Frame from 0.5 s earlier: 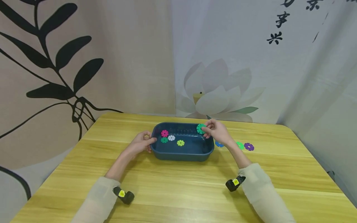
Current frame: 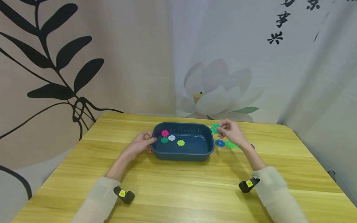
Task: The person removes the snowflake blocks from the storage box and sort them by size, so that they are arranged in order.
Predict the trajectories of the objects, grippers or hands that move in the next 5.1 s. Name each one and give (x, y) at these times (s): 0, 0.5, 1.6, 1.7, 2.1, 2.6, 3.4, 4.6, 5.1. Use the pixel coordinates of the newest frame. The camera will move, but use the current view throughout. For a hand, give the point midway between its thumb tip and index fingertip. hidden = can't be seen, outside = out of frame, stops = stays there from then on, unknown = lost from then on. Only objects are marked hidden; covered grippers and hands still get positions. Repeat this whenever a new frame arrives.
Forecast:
larger dark green snowflake block: (216, 129) (237, 135) (261, 147) stops
right hand: (214, 128) (234, 134) (260, 146) (260, 146) (258, 147) (256, 141) (231, 129) (180, 135) (178, 142)

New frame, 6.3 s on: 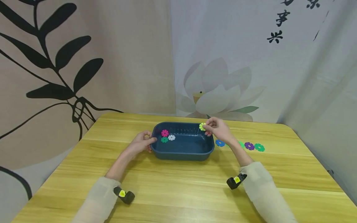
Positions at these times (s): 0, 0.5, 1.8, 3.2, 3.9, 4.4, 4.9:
yellow snowflake block: (202, 126) (230, 129) (267, 147) hidden (265, 148) stops
right hand: (201, 126) (228, 129) (265, 147) (229, 128) (193, 127) (172, 134) (167, 138)

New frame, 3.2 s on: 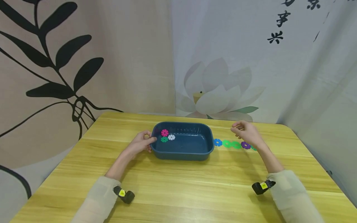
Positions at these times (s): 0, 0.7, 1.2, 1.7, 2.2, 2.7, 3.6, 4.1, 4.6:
white snowflake block: (171, 137) (171, 137) (171, 137) (171, 139) (173, 141) (174, 142) (203, 126) (230, 128) (257, 137)
right hand: (229, 128) (193, 127) (172, 134) (167, 138) (170, 141) (171, 141) (200, 125) (228, 128) (254, 136)

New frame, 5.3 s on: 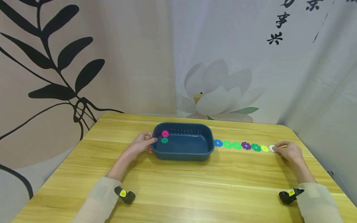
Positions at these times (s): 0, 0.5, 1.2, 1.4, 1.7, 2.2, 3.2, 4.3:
right hand: (271, 148) (269, 143) (236, 131) (226, 129) (209, 127) (182, 131) (162, 141) (166, 146)

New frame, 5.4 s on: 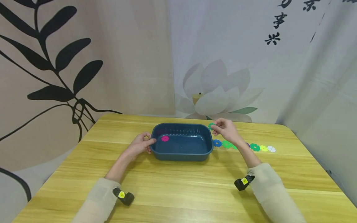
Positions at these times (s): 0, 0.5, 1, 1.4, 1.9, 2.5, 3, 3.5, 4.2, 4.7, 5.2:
smaller dark green snowflake block: (211, 126) (243, 132) (271, 141) (280, 148) stops
right hand: (209, 127) (239, 132) (268, 138) (278, 146) (277, 147) (254, 134) (224, 129) (191, 130) (166, 136) (160, 140) (164, 141)

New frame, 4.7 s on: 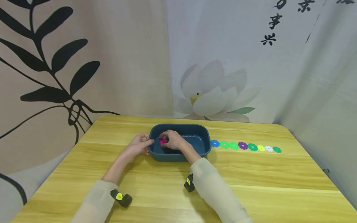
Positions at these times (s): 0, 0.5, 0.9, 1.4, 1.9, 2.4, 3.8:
pink snowflake block: (163, 141) (165, 144) (168, 136) (191, 126) (220, 125) (255, 134) hidden
right hand: (158, 141) (162, 142) (166, 135) (189, 125) (218, 126) (253, 135) unknown

